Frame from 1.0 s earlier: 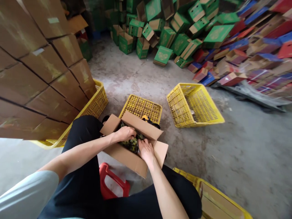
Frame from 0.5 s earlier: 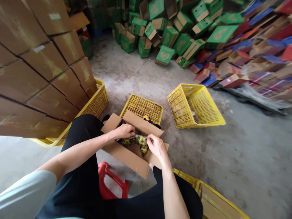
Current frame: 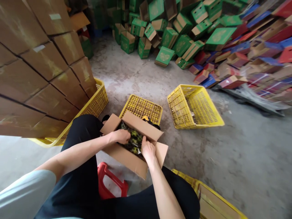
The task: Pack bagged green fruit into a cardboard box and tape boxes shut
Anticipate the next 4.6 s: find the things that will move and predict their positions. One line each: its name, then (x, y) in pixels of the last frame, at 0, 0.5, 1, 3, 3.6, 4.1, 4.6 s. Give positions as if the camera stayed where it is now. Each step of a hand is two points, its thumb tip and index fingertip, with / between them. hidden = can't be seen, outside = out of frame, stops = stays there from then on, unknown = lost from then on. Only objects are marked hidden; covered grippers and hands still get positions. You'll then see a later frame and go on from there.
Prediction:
green fruit in clear plastic bag: (144, 144) (145, 144) hidden (139, 140) hidden hidden hidden
left hand: (127, 141)/(126, 142) (126, 141)/(129, 142) (135, 144)/(136, 139) (123, 128)/(126, 130) (128, 129)/(131, 130) (129, 142)/(128, 137) unknown
right hand: (147, 145)/(145, 137) (151, 141)/(147, 138) (145, 140)/(144, 138) (146, 141)/(141, 134) (136, 142)/(134, 138) (142, 136)/(140, 136) (136, 149)/(135, 147)

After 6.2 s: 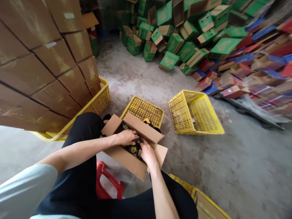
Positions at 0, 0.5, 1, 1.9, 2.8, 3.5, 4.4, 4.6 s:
green fruit in clear plastic bag: (138, 144) (146, 143) (147, 138) (145, 136) (145, 136) (142, 132) (146, 134) (146, 133)
left hand: (134, 144)/(139, 139) (142, 146)/(147, 135) (145, 135)/(147, 138) (143, 128)/(141, 135) (144, 140)/(146, 137) (141, 124)/(145, 127) (142, 127)/(143, 127) (142, 125)/(141, 127)
right hand: (141, 149)/(139, 144) (155, 138)/(151, 138) (151, 138)/(151, 137) (153, 136)/(152, 136) (150, 137)/(148, 134) (147, 142)/(144, 137) (153, 136)/(151, 135) (155, 135)/(152, 134)

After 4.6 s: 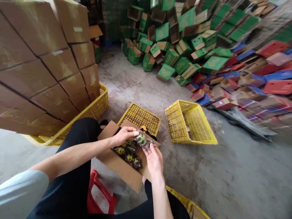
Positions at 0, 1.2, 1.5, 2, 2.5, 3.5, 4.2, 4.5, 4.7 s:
green fruit in clear plastic bag: (143, 141) (143, 141) (141, 148) (144, 147) (142, 147) (142, 141) (141, 141) (144, 142) (143, 140)
left hand: (139, 133)/(138, 134) (143, 148)/(146, 139) (142, 153)/(145, 147) (143, 146)/(147, 144) (141, 135)/(143, 140) (141, 139)/(143, 133) (139, 133)/(141, 138) (140, 137)/(142, 135) (139, 135)/(140, 134)
right hand: (151, 143)/(149, 142) (146, 144)/(144, 137) (147, 145)/(148, 139) (152, 144)/(153, 144) (151, 145)/(150, 145) (148, 144)/(150, 138) (150, 144)/(150, 139) (152, 145)/(152, 142) (152, 145)/(153, 140)

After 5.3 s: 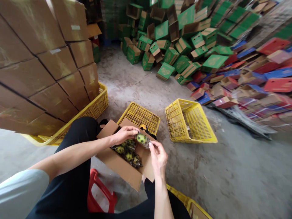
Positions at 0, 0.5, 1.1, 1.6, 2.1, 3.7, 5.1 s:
green fruit in clear plastic bag: (142, 139) (142, 139) (143, 137) (144, 138) (143, 141) (142, 146) (140, 143)
left hand: (138, 132)/(139, 132) (137, 129)/(138, 131) (137, 129)/(138, 126) (139, 135)/(137, 135) (138, 136)/(138, 137) (140, 137)/(138, 144) (140, 137)/(138, 142)
right hand: (150, 143)/(150, 143) (154, 142)/(153, 140) (148, 143)/(146, 144) (151, 142)/(149, 143) (141, 147)/(153, 133) (150, 144)/(149, 142) unknown

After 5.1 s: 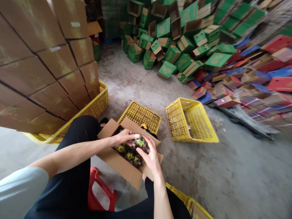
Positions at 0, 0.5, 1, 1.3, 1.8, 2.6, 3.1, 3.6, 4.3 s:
green fruit in clear plastic bag: (141, 143) (144, 150) (141, 148) hidden hidden hidden hidden hidden hidden
green fruit in clear plastic bag: (136, 160) (136, 160) (136, 160) (134, 159) (145, 156) (143, 147) (141, 144) stops
left hand: (141, 136)/(139, 141) (139, 133)/(135, 140) (134, 143)/(136, 144) (134, 142)/(136, 142) (139, 142)/(139, 142) (141, 148)/(143, 143) (141, 138)/(144, 141) (141, 145)/(142, 139) (140, 153)/(146, 133)

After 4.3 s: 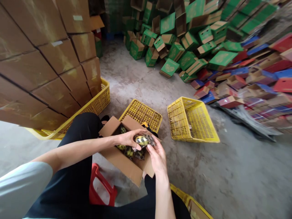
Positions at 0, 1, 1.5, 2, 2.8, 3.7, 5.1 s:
left hand: (142, 151)/(148, 132) (143, 150)/(144, 141) (143, 150)/(146, 138) (144, 150)/(147, 142) (144, 146)/(148, 135) (143, 136)/(144, 135) (144, 137)/(148, 131)
right hand: (149, 144)/(152, 135) (144, 142)/(143, 141) (145, 143)/(143, 139) (149, 142)/(148, 139) (152, 142)/(154, 140) (150, 143)/(155, 133) (151, 141)/(149, 138)

